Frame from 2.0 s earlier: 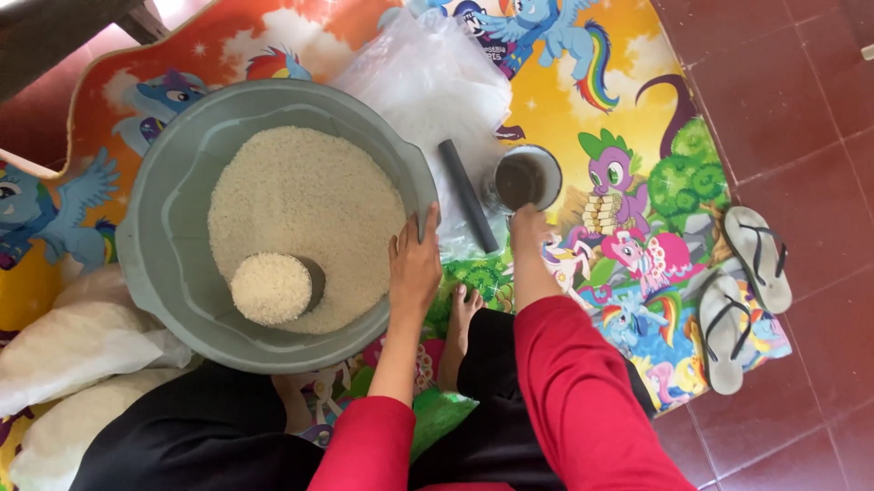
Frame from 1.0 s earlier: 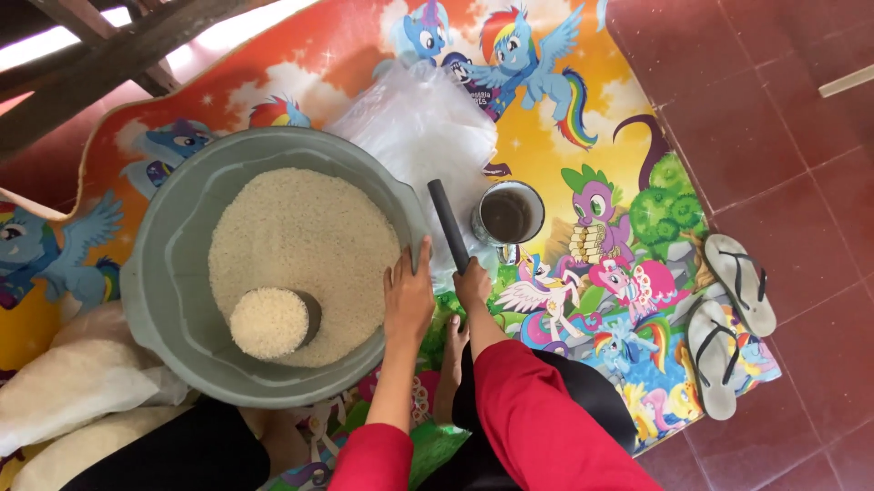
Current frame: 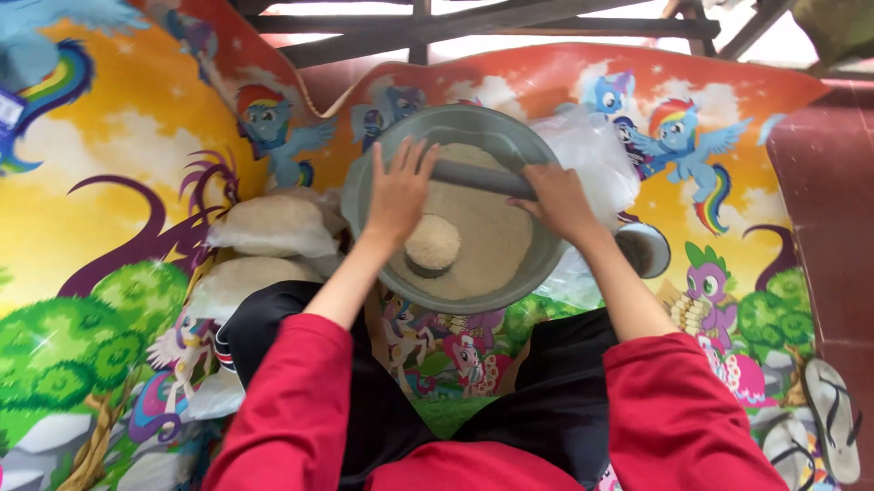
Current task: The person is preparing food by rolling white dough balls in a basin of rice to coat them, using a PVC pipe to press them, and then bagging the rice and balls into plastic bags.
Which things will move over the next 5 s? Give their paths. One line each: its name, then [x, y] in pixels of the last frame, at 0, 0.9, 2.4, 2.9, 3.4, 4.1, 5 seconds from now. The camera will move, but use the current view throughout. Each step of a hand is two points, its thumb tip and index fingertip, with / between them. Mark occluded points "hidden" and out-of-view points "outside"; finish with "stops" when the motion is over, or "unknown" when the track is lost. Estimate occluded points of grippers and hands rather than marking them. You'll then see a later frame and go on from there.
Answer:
gray PVC pipe: [481, 177] [399, 186] [412, 208] [414, 213] [417, 213] [417, 216] [418, 223]
left hand: [415, 184]/[436, 144] [375, 211]/[376, 191] [383, 225]/[385, 206] [382, 230]/[385, 211] stops
right hand: [513, 202]/[524, 178] [447, 199]/[450, 182] [461, 217]/[460, 197] [462, 220]/[461, 201] [462, 221]/[462, 201] [464, 224]/[463, 205] [466, 231]/[465, 212]

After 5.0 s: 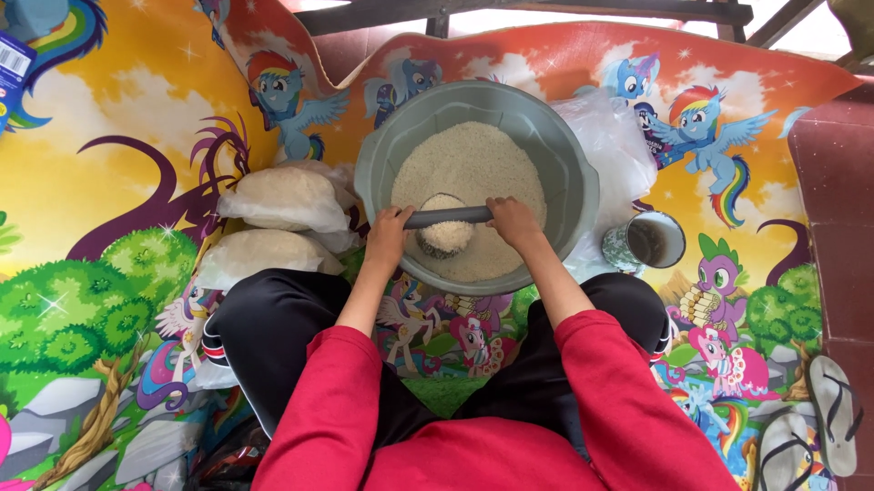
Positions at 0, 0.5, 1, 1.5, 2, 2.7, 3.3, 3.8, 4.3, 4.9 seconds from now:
gray PVC pipe: [448, 215] [450, 221] [450, 226] [455, 235] [464, 245] [472, 254] [622, 217] [698, 280] [657, 272] [665, 276]
left hand: [411, 223]/[409, 205] [410, 228]/[415, 209] [410, 233]/[415, 213] [413, 240]/[418, 218] [419, 248]/[427, 228] [424, 251]/[436, 231] [540, 224]/[555, 180] [591, 266]/[603, 236] [594, 251]/[600, 228] [588, 252]/[598, 228]
right hand: [491, 224]/[491, 204] [493, 228]/[492, 209] [494, 234]/[492, 213] [497, 240]/[497, 219] [507, 249]/[506, 230] [512, 259]/[507, 238] [644, 249]/[652, 225] [680, 307]/[699, 310] [646, 282]/[654, 274] [551, 304]/[557, 290]

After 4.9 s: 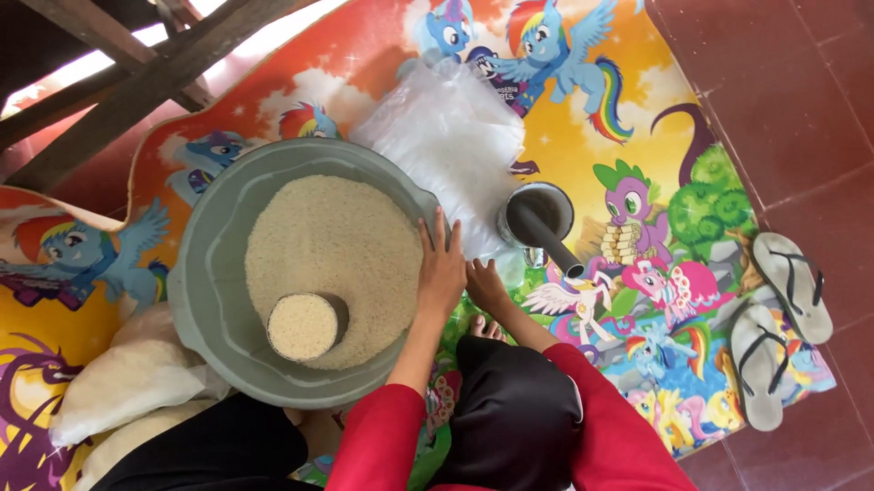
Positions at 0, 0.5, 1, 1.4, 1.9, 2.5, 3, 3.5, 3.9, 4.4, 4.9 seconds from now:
clear plastic bag: hidden [452, 156] [530, 158] [597, 115] [440, 213] [252, 287] [229, 290] [251, 283] [266, 303] [299, 273] [255, 249]
left hand: [459, 256]/[457, 223] [457, 249]/[456, 218] [458, 248]/[454, 213] [475, 256]/[470, 207] [308, 305]/[305, 293] [152, 336]/[149, 335] [228, 311]/[214, 309] [187, 299]/[188, 296] [167, 309]/[163, 310] [192, 311]/[182, 302] [117, 335]/[101, 299]
right hand: [473, 289]/[471, 273] [484, 246]/[486, 242] [524, 206]/[524, 191] [613, 177]/[592, 145] [587, 119]/[579, 115] [338, 200]/[359, 173] [253, 286]/[269, 280] [280, 258]/[331, 247] [319, 294]/[337, 260] [355, 209]/[361, 204] [373, 193]/[369, 176]

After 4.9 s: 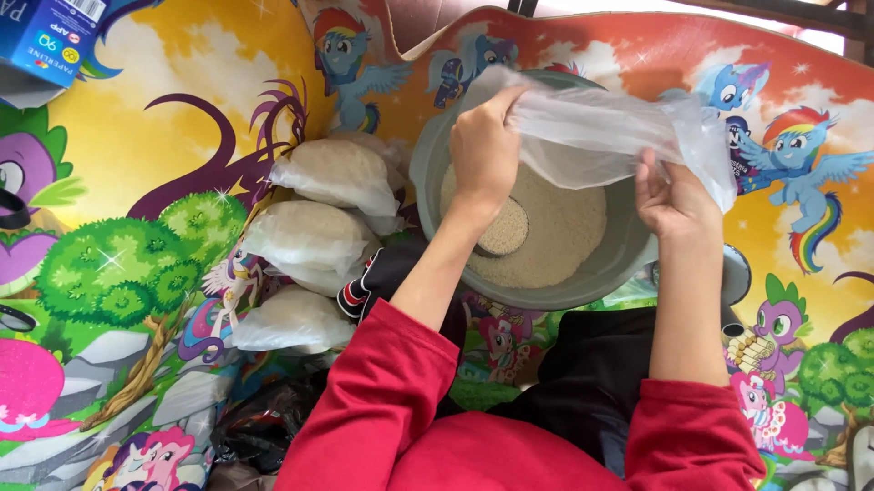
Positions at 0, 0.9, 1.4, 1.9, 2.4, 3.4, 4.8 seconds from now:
clear plastic bag: [587, 132] [599, 119] [563, 130] [602, 128] [611, 115] [626, 107] [584, 104]
left hand: [510, 115]/[527, 85] [521, 80]/[520, 112] [474, 49]/[499, 59] [581, 140]/[546, 48] [502, 94]/[509, 85] [513, 79]/[516, 92] [483, 107]/[517, 41]
right hand: [667, 158]/[668, 145] [688, 128]/[673, 116] [668, 142]/[650, 154] [656, 161]/[710, 126] [703, 159]/[705, 126] [731, 133]/[710, 125] [654, 175]/[675, 150]

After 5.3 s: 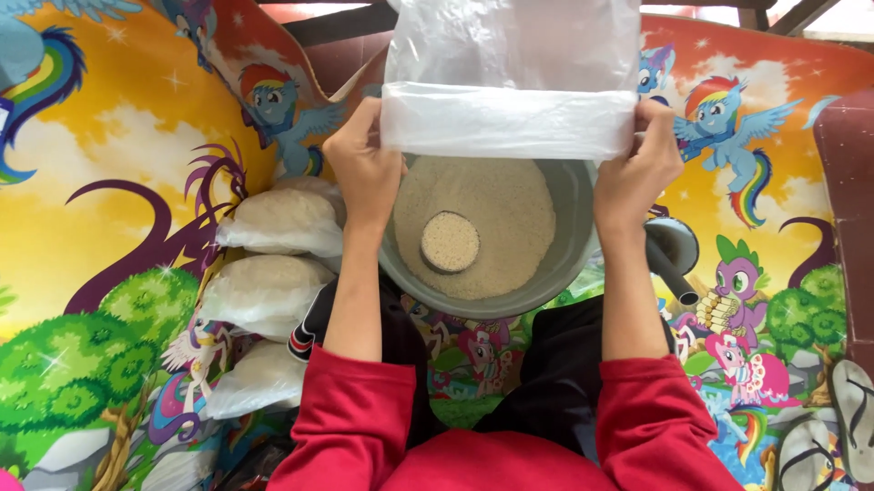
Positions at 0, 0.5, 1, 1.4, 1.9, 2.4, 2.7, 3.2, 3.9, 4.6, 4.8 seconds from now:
clear plastic bag: [509, 82] [496, 82] [529, 61] [525, 58] [510, 68] [501, 138] [499, 102] [512, 76] [470, 93] [483, 92] [486, 104]
left hand: [392, 105]/[410, 123] [411, 113]/[406, 91] [441, 110]/[432, 76] [443, 110]/[430, 65] [434, 133]/[448, 149] [420, 137]/[418, 129] [443, 139]/[417, 78] [388, 113]/[381, 85] [370, 114]/[379, 91] [488, 163]/[486, 126] [462, 149]/[470, 119]
right hand: [626, 113]/[631, 106] [597, 136]/[595, 127] [608, 120]/[629, 105] [599, 127]/[592, 116] [600, 138]/[590, 139] [602, 145]/[599, 148] [561, 145]/[591, 116] [619, 114]/[654, 121] [590, 146]/[589, 153] [484, 166]/[509, 172] [526, 148]/[523, 145]

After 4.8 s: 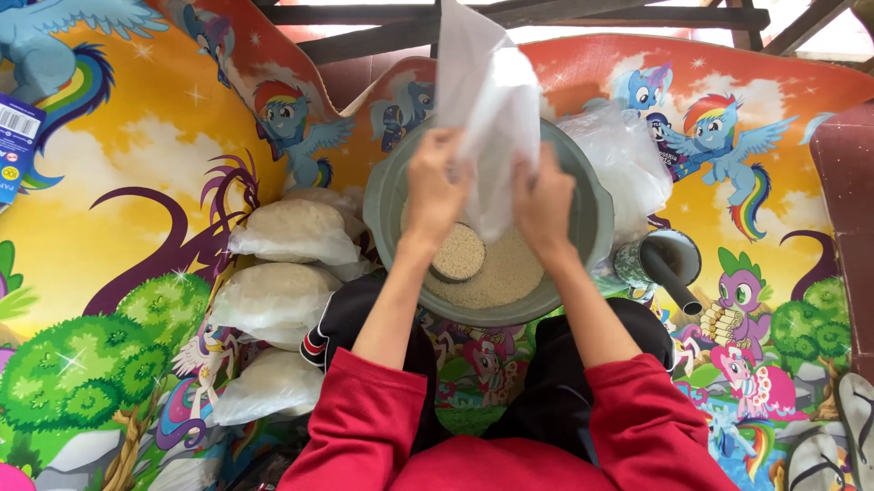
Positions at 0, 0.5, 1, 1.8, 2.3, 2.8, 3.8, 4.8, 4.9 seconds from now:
clear plastic bag: [488, 116] [477, 137] [469, 127] [466, 125] [384, 137] [387, 158] [403, 164] [424, 156] [432, 168]
metal measuring cup of rice: [457, 254] [457, 254] [457, 254] [457, 254] [457, 254] [452, 254] [442, 261] [519, 217] [538, 211]
left hand: [465, 159]/[472, 130] [426, 149]/[413, 105] [402, 151]/[401, 118] [446, 154]/[405, 117] [344, 180]/[322, 131] [346, 182]/[327, 138] [357, 177]/[349, 141] [386, 165]/[372, 144] [397, 170]/[384, 153]
right hand: [525, 157]/[523, 155] [525, 162]/[534, 158] [542, 176]/[543, 155] [515, 178]/[511, 164] [497, 191]/[491, 204] [474, 228]/[471, 240] [455, 240]/[462, 252] [561, 200]/[542, 204] [588, 194]/[561, 197]

